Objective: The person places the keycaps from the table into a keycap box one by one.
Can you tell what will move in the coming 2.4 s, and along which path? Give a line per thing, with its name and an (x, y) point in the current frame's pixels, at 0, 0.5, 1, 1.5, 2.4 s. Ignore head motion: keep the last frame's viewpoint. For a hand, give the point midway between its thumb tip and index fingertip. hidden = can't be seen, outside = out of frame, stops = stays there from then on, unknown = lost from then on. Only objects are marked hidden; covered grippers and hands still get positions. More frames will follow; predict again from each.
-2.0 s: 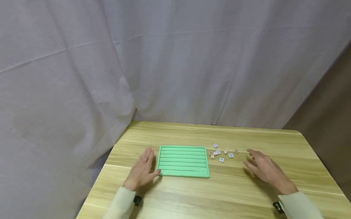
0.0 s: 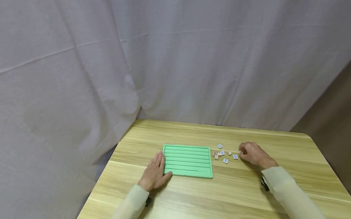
small peach keycap: (241, 153) (241, 152) (241, 152) (238, 151) (234, 148)
right hand: (244, 153) (244, 153) (244, 153) (242, 152) (238, 149)

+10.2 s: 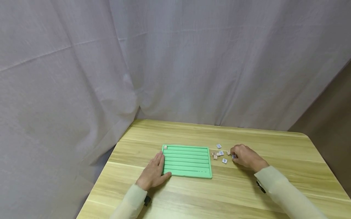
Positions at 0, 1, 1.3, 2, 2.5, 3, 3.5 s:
white keycap with blue print: (234, 156) (234, 156) (234, 154) (234, 153) (234, 153) (230, 153) (221, 152)
right hand: (239, 158) (239, 156) (239, 156) (239, 155) (239, 155) (235, 154) (227, 153)

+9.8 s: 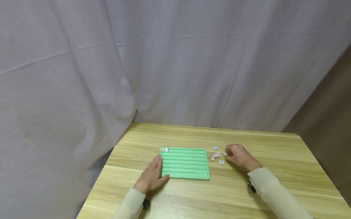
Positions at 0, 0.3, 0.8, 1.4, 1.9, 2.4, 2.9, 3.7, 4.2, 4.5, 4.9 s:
small peach keycap: (225, 155) (225, 154) (225, 154) (229, 151) (228, 152) (225, 150) (220, 150) (207, 150) (195, 150) (184, 149) (176, 149)
right hand: (232, 155) (229, 155) (229, 155) (233, 152) (233, 153) (230, 151) (225, 151) (212, 151) (200, 150) (191, 150) (183, 150)

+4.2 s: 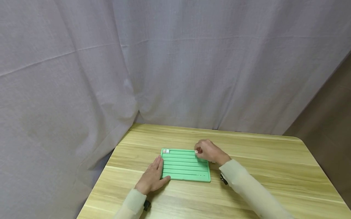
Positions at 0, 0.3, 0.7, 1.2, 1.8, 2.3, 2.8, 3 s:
small peach keycap: (196, 151) (186, 150) (178, 150) (173, 151) (172, 151) (171, 151) (171, 151) hidden
right hand: (202, 152) (192, 151) (184, 151) (180, 152) stops

